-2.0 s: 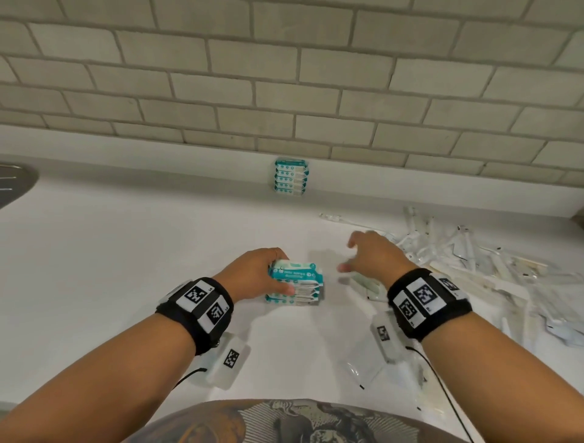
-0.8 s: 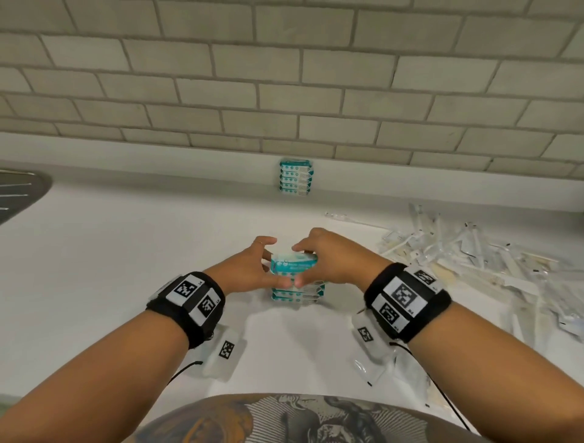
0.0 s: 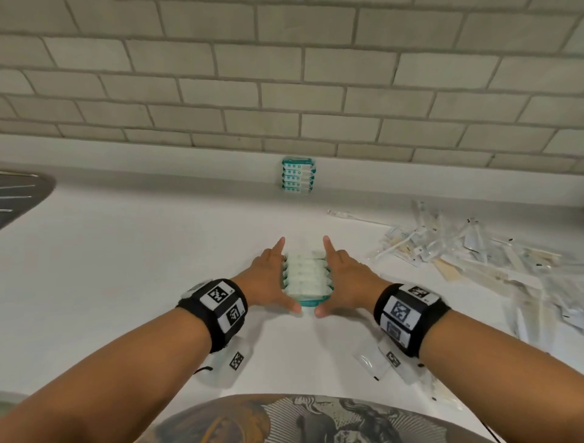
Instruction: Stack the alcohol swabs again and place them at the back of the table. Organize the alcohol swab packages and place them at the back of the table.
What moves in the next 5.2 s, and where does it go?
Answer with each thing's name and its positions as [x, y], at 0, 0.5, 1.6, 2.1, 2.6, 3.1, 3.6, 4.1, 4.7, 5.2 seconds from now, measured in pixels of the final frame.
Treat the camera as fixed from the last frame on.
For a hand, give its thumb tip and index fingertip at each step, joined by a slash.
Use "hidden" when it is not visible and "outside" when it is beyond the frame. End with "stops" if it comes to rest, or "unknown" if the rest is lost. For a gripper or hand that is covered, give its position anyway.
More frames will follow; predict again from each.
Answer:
stack of teal wipe packs: [307, 279] [308, 279] [305, 279] [309, 263] [307, 250] [296, 192] [296, 184] [296, 183] [296, 186] [294, 181]
left hand: [302, 313]/[280, 240] [305, 318]/[289, 257] [299, 314]/[292, 234] [304, 264]/[292, 250] [297, 237]/[302, 242] [289, 172]/[291, 184] [286, 159]/[283, 168] [284, 162]/[291, 164] [282, 158]/[298, 170] [361, 208]/[360, 200]
right hand: [315, 317]/[324, 239] [310, 314]/[329, 256] [317, 311]/[308, 243] [317, 266]/[321, 236] [313, 239]/[313, 249] [300, 178]/[302, 188] [309, 163]/[322, 168] [307, 167]/[308, 160] [313, 164]/[300, 173] [408, 233]/[406, 235]

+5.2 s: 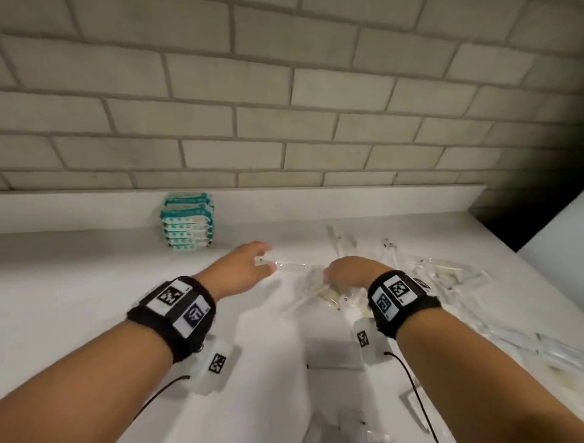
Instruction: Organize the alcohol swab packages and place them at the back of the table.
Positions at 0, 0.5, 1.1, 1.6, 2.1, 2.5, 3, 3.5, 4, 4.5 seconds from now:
stack of white swab sachets: hidden [350, 360] [338, 370] [325, 435] [317, 432] [335, 389] [540, 393] [526, 396] [514, 391] [503, 332]
small bunch of white swab sachets: hidden hidden hidden [405, 353] [399, 351] [512, 278] [577, 401] outside outside [562, 352]
left hand: [274, 264]/[272, 248] [343, 357]/[344, 341] [341, 391]/[319, 357] outside/[298, 430] outside/[294, 426] [345, 412]/[320, 392] [542, 405]/[537, 406] [542, 425]/[494, 359] [522, 414]/[481, 354] [514, 351]/[510, 334]
right hand: [330, 281]/[328, 279] [427, 376]/[405, 365] [436, 412]/[415, 382] [394, 360]/[396, 346] [406, 370]/[403, 351] [513, 304]/[499, 283] outside/[576, 407] outside/[582, 332] outside [561, 356]/[538, 334]

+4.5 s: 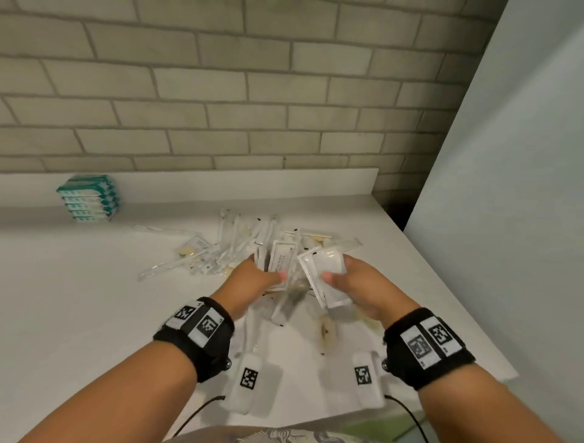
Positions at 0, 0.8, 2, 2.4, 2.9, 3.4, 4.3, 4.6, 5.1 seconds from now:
stack of white swab sachets: [281, 260] [108, 237] [32, 233] [15, 236] [6, 238] [21, 251] [11, 231] [19, 226] [1, 226]
left hand: [286, 274]/[290, 263] [116, 236]/[137, 222] [39, 231]/[57, 219] [25, 235]/[48, 217] [17, 247]/[36, 237] [10, 260]/[24, 251] outside/[38, 239] outside/[36, 230] [7, 236]/[16, 219]
right hand: [317, 275]/[313, 263] [152, 228]/[113, 229] [91, 219]/[99, 220] [51, 220]/[53, 210] [18, 211]/[21, 198] [38, 223]/[42, 216] [21, 232]/[15, 218] [26, 236]/[18, 220] [75, 231]/[60, 226]

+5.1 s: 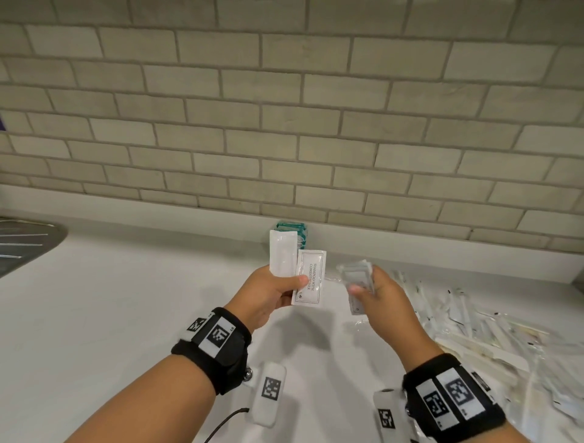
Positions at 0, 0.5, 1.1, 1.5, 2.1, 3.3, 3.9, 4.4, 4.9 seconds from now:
stack of white swab sachets: [299, 269] [346, 280] [374, 276] [329, 277] [299, 284] [296, 289] [302, 338] [288, 298] [281, 271]
left hand: [306, 279]/[307, 265] [305, 257]/[312, 262] [310, 294]/[298, 278] [311, 269]/[308, 255] [316, 269]/[318, 265] [287, 273]/[288, 274] [290, 357]/[298, 322] [278, 305]/[283, 291] [272, 278]/[278, 267]
right hand: [351, 285]/[345, 279] [339, 275]/[353, 254] [365, 270]/[362, 258] [319, 271]/[315, 254] [289, 302]/[311, 220] [304, 296]/[302, 298] [313, 367]/[312, 335] [299, 313]/[299, 294] [289, 284]/[288, 270]

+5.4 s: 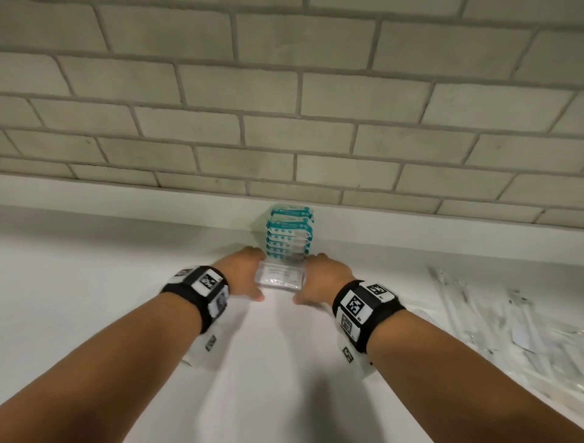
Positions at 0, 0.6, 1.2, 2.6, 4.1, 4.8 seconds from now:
few white swab sachets: hidden hidden hidden [581, 373] [577, 360] [554, 359]
left hand: [264, 298]/[264, 262] [374, 341]/[370, 304] [431, 334]/[428, 336] [577, 376]/[561, 372] outside/[558, 356] [561, 392]/[536, 356]
right hand: [297, 298]/[300, 268] [533, 434]/[494, 376] outside outside outside outside

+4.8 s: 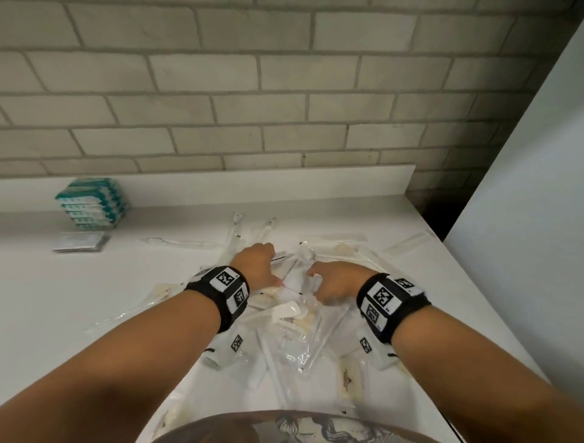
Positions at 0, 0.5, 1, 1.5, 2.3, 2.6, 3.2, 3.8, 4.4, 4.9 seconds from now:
few white swab sachets: [278, 258] [298, 303] [236, 261] [260, 295] [198, 254] [131, 276] [130, 288] [156, 325] [167, 417] [179, 311]
loose bunch of white swab sachets: [308, 281] [297, 267] [306, 325] [296, 314] [304, 292] [245, 282] [259, 291] [234, 310] [248, 310] [197, 292]
left hand: [279, 280]/[270, 260] [300, 333]/[293, 312] [233, 270]/[229, 274] [249, 297]/[267, 287] [197, 260]/[197, 264] [121, 289]/[117, 292] [146, 300]/[150, 308] [163, 330]/[169, 342] [167, 427]/[184, 417] [186, 285]/[215, 278]
right hand: [323, 295]/[308, 272] [296, 273]/[295, 259] [318, 320]/[294, 318] [309, 331]/[284, 303] [326, 291]/[305, 283] [255, 287]/[242, 264] [269, 294]/[272, 287] [225, 324]/[243, 302] [248, 310]/[246, 304] [204, 280]/[219, 282]

